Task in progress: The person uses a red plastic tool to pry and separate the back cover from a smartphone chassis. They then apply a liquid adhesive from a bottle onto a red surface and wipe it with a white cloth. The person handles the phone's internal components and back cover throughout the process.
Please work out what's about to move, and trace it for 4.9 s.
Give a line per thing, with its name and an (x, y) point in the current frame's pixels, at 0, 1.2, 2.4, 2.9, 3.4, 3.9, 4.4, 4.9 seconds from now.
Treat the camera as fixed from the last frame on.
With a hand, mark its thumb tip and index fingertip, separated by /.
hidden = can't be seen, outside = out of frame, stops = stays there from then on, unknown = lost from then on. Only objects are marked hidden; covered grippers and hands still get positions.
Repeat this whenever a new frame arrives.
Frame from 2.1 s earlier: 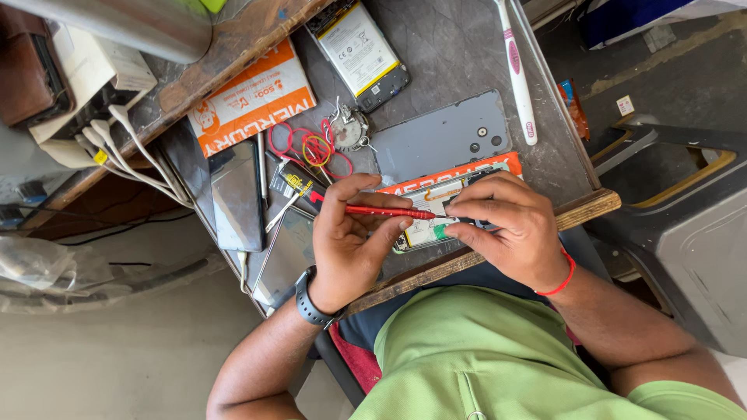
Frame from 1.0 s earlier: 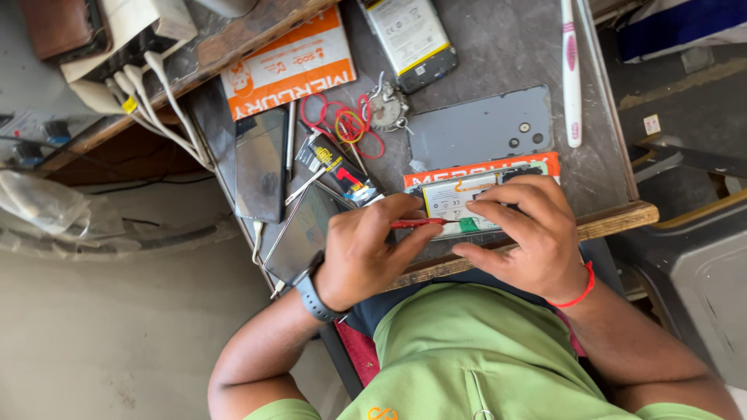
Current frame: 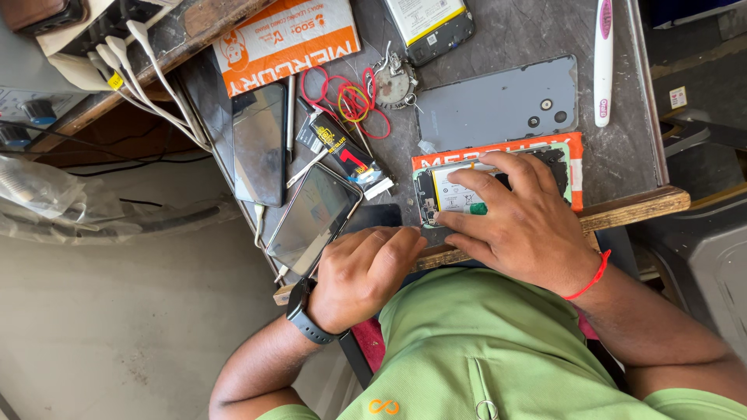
red precision screwdriver: hidden (423, 256) (413, 242) (415, 238) stops
left hand: (420, 247)/(412, 233) (439, 260)/(400, 256) (422, 250)/(406, 248) (423, 248)/(412, 244) (422, 252)/(418, 241) stops
right hand: (454, 246)/(447, 221) (472, 246)/(475, 232) (448, 255)/(444, 225) stops

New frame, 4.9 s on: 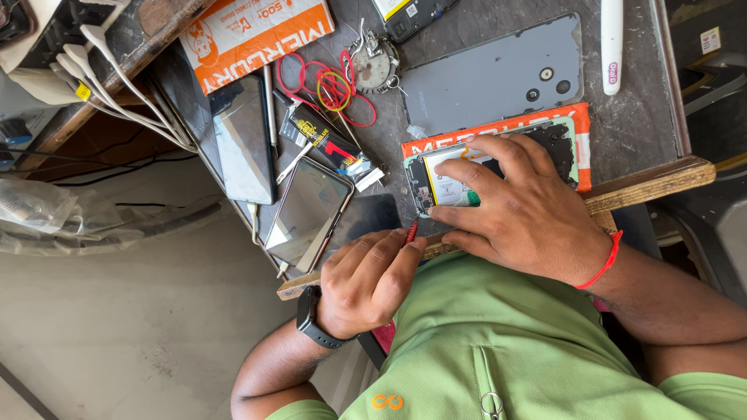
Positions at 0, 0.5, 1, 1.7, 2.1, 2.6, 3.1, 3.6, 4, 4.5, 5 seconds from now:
red precision screwdriver: (411, 236) (413, 237) (415, 236) (412, 230) (411, 226) (405, 247) (412, 251) (410, 244) (401, 253) (404, 249) (383, 133)
left hand: (415, 247)/(414, 239) (418, 249)/(414, 241) (418, 246)/(419, 239) (411, 253)/(423, 229) (420, 248)/(431, 227) (424, 255)/(444, 236) (432, 246)/(455, 246) (414, 258)/(447, 243) (422, 267)/(447, 250) (419, 262)/(450, 249) (401, 131)/(379, 95)
right hand: (448, 245)/(441, 217) (448, 246)/(440, 217) (446, 248)/(441, 217) (448, 245)/(442, 220) (444, 239)/(443, 215) (446, 239)/(444, 215) (446, 243)/(442, 214) (444, 243)/(440, 216) (444, 239)/(441, 213) (450, 240)/(441, 212) (458, 257)/(456, 233)

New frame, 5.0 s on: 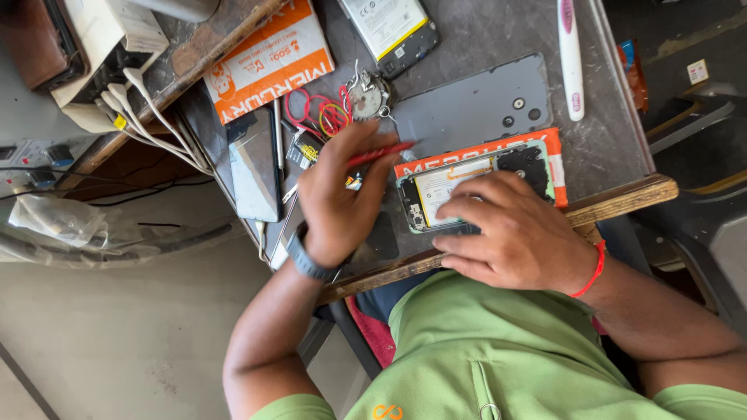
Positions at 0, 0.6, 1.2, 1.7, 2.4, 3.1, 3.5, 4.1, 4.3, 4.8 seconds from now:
red precision screwdriver: (373, 155) (403, 151) (395, 220) (422, 242) (398, 238) (389, 213) (390, 214) (384, 246) (399, 252) (412, 252)
left hand: (390, 154)/(368, 123) (422, 154)/(399, 119) (406, 227)/(381, 198) (430, 257)/(403, 248) (424, 244)/(395, 220) (395, 223)/(379, 211) (396, 225)/(378, 213) (405, 252)/(372, 233) (418, 259)/(383, 246) (427, 263)/(393, 252)
right hand: (446, 269)/(443, 246) (458, 264)/(469, 253) (461, 240)/(468, 219) (467, 226)/(468, 221) (451, 242)/(460, 216) (435, 253)/(430, 216) (435, 253)/(429, 216) (453, 242)/(452, 232) stops

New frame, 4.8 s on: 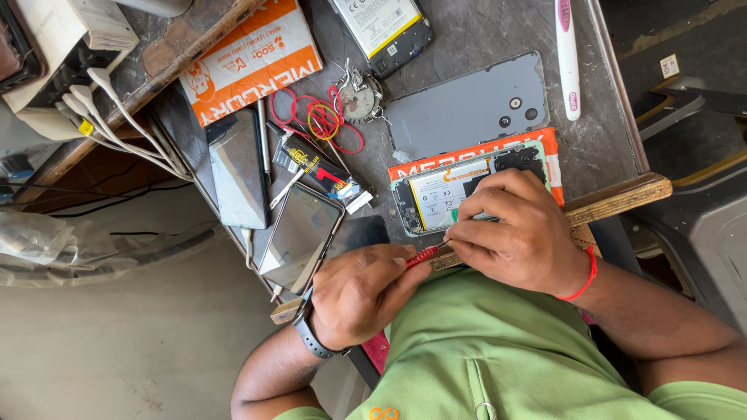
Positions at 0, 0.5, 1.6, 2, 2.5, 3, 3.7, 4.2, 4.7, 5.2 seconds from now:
red precision screwdriver: (414, 259) (380, 235) (388, 220) (391, 221) (393, 222) (396, 222) (392, 220) (383, 213) (435, 157) (431, 158)
left hand: (428, 269)/(396, 261) (390, 240)/(362, 234) (397, 230)/(377, 225) (397, 238)/(399, 209) (386, 238)/(407, 209) (403, 249)/(422, 215) (401, 238)/(418, 213) (391, 215)/(388, 188) (449, 157)/(440, 130) (449, 159)/(434, 132)
right hand: (451, 240)/(456, 235) (439, 249)/(439, 221) (438, 249)/(438, 221) (437, 250)/(440, 222) (436, 249)/(437, 221) (436, 247)/(430, 217) (439, 248)/(437, 220) (441, 251)/(439, 222) (445, 261)/(442, 234) (479, 206)/(506, 123)

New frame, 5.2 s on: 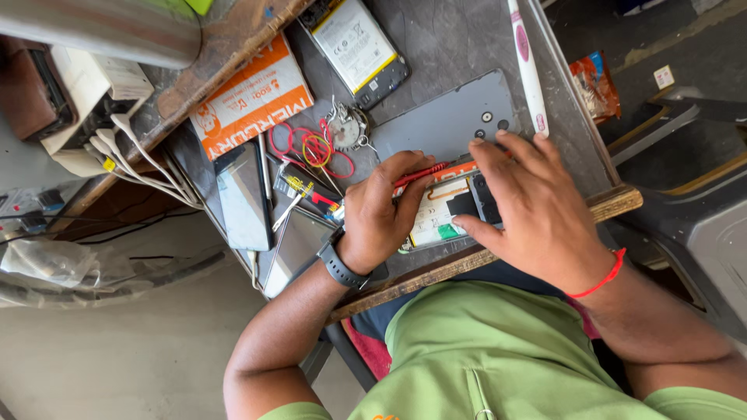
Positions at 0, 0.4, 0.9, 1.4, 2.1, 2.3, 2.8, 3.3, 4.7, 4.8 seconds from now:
red precision screwdriver: (411, 177) (408, 174) (409, 176) (405, 180) (369, 241) (360, 254) (367, 268) (326, 249) hidden hidden
gray phone back cover: (446, 123) (444, 125) (444, 126) (449, 130) (451, 142) stops
left hand: (429, 178)/(411, 155) (423, 174)/(402, 152) (426, 176)/(407, 155) (421, 180)/(399, 160) (382, 244)/(354, 220) (374, 257)/(344, 237) (380, 268)/(355, 259) (346, 243)/(308, 233) (362, 238)/(377, 207) (364, 235)/(379, 202)
right hand: (460, 220)/(477, 143) (460, 217)/(476, 151) (462, 218)/(476, 153) (467, 207)/(479, 164) (438, 236)/(433, 229) (432, 243)/(433, 232) (431, 249)/(432, 238) (404, 271)/(400, 231) (408, 265)/(399, 229) (411, 263)/(398, 229)

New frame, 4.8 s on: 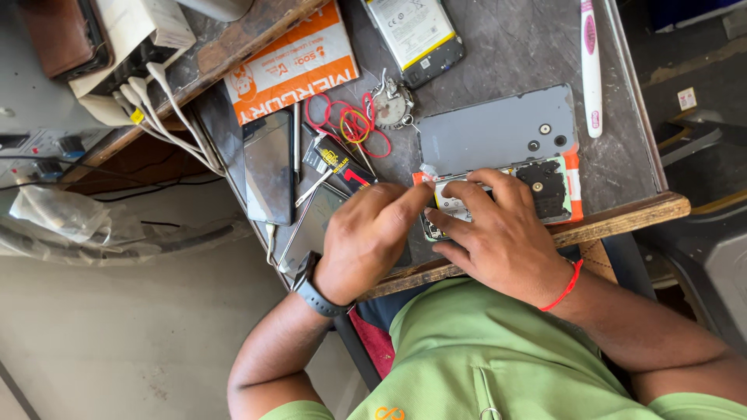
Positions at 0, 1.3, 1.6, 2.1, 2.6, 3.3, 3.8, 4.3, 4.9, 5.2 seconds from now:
red precision screwdriver: hidden hidden hidden hidden hidden (359, 154) (371, 147) (387, 158) (369, 157) (340, 178)
gray phone back cover: (497, 131) (497, 131) (497, 131) (497, 131) (497, 131) (497, 131) (489, 132) (485, 124) (489, 117) (461, 174)
left hand: (401, 216)/(428, 181) (409, 215)/(441, 189) (404, 218)/(436, 185) (404, 214)/(436, 187) (403, 215)/(432, 187) (373, 195)/(385, 177) (382, 212)/(388, 185) (400, 184)/(415, 159) (403, 190)/(393, 187) (392, 214)/(398, 198)
right hand: (441, 252)/(433, 215) (443, 246)/(432, 213) (442, 246)/(431, 213) (443, 246)/(432, 213) (442, 245)/(432, 214) (520, 186)/(517, 138) (534, 147)/(535, 82) (514, 134)/(503, 78) (523, 119)/(523, 82) (507, 180)/(507, 145)

